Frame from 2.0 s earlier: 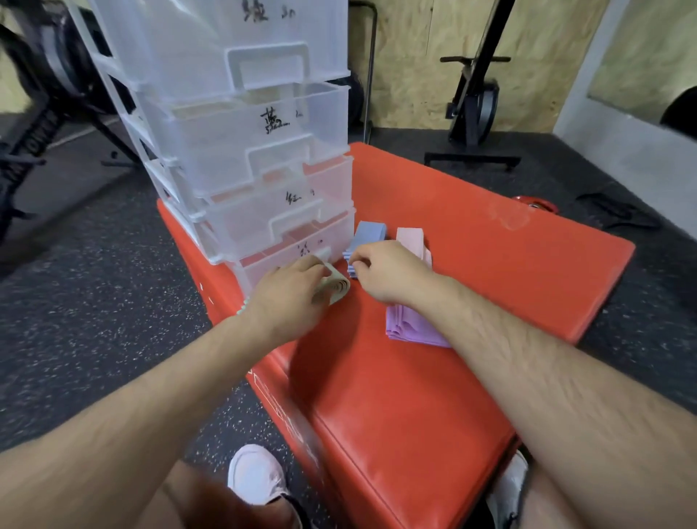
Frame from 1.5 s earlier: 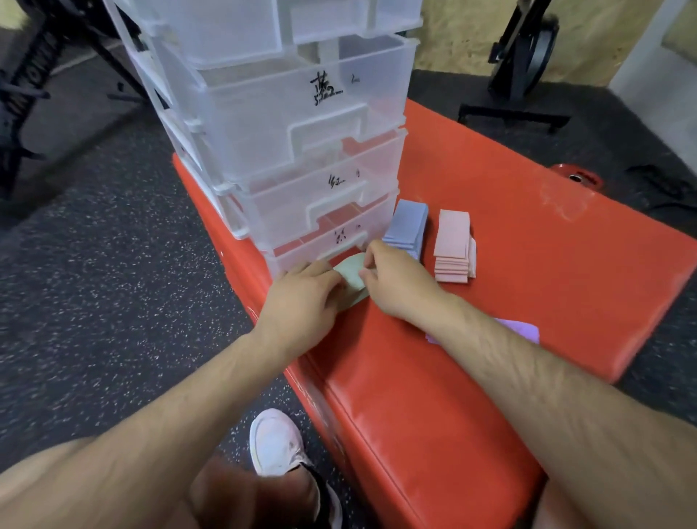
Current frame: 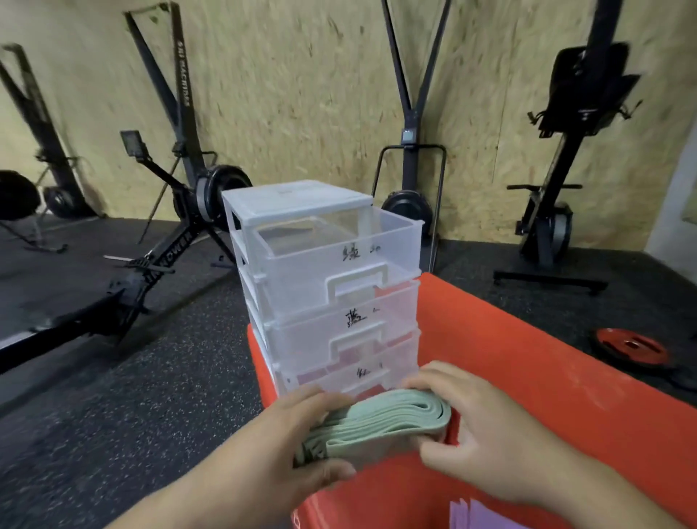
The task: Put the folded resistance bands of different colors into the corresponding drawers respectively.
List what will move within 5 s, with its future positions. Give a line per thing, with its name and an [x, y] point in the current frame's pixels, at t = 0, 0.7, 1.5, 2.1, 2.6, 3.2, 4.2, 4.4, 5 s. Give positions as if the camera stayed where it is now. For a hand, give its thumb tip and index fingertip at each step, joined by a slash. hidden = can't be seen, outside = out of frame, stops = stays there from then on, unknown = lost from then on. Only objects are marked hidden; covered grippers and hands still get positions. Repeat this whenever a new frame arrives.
stack of green resistance bands: [376, 426] [325, 237] [299, 251] stops
stack of blue resistance bands: [428, 412] [428, 412] [428, 412] [428, 412] [428, 412] [430, 406] [431, 380] [399, 344] [340, 290]
clear drawer labeled 绿 (green): [340, 265] [340, 265] [340, 261] [320, 241] [320, 246] stops
left hand: [360, 474]/[365, 400] [313, 238]/[329, 212] [311, 270]/[304, 269] [328, 293]/[311, 266] [427, 410]/[422, 376] [440, 445]/[434, 422] [432, 401]/[418, 376] [393, 361]/[387, 318] [330, 295]/[345, 276]
right hand: [418, 443]/[396, 406] [358, 230]/[349, 217] [393, 256]/[391, 246] [353, 286]/[338, 254] [465, 384]/[450, 363] [439, 395]/[439, 374] [469, 371]/[449, 351] [442, 346]/[414, 299] [368, 293]/[358, 275]

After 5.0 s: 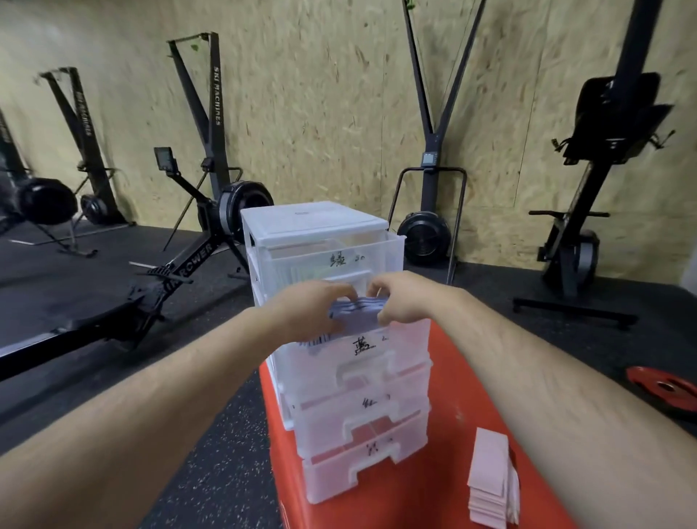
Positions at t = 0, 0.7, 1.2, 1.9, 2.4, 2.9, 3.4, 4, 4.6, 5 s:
stack of blue resistance bands: [351, 314] [328, 333] stops
stack of pink resistance bands: [491, 478] [491, 478] [491, 478] [491, 478] [520, 476] [523, 480] [516, 434] [359, 362] [353, 382] [325, 391]
clear drawer labeled 蓝 (blue): [354, 351] [355, 350] [341, 325] stops
left hand: [339, 320]/[356, 300] [348, 348]/[350, 343] [335, 380]/[338, 337] [468, 459]/[471, 424] [496, 482]/[490, 478] [515, 491]/[484, 426] [492, 459]/[475, 452] [336, 370]/[335, 352] [341, 387]/[339, 378] [342, 447]/[343, 432]
right hand: [380, 319]/[369, 299] [383, 335]/[377, 325] [363, 362]/[347, 331] [528, 471]/[514, 438] [517, 465]/[507, 424] [526, 467]/[527, 462] [529, 432]/[529, 424] [389, 357]/[380, 342] [372, 379]/[370, 362] [375, 429]/[372, 413]

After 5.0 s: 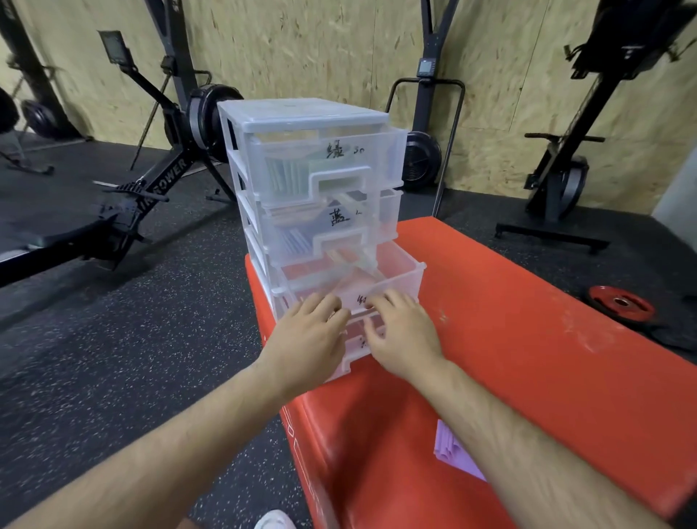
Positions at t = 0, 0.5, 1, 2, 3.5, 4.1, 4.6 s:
stack of purple resistance bands: [457, 450] [457, 450] [492, 462] [452, 405] [296, 303] stops
clear drawer labeled 红 (red): [354, 300] [342, 282] [338, 281] [338, 281] [338, 281] [338, 281] [325, 270]
clear drawer labeled 紫 (purple): [355, 347] [355, 347] [355, 347] [355, 347] [336, 322] [295, 314] [288, 290]
left hand: [338, 336]/[339, 324] [348, 353]/[362, 309] [485, 447]/[486, 415] [413, 407]/[414, 404] [292, 322]/[280, 289] [292, 314]/[278, 280] [293, 279]/[263, 243]
right hand: [369, 323]/[366, 310] [377, 331]/[369, 306] [510, 462]/[501, 429] [494, 408]/[476, 395] [317, 360]/[320, 331] [299, 346]/[303, 324] [313, 325]/[312, 279]

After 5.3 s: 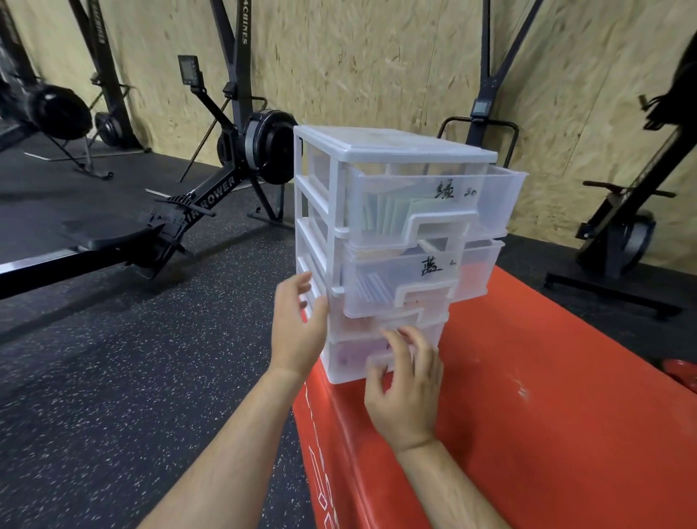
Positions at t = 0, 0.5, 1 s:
clear drawer labeled 蓝 (blue): [425, 275] [402, 263] [374, 268]
left hand: [326, 295]/[316, 274] [350, 262]/[335, 246] [371, 216]/[326, 176]
right hand: [386, 367]/[387, 330] [376, 320]/[375, 262] [395, 275]/[402, 206]

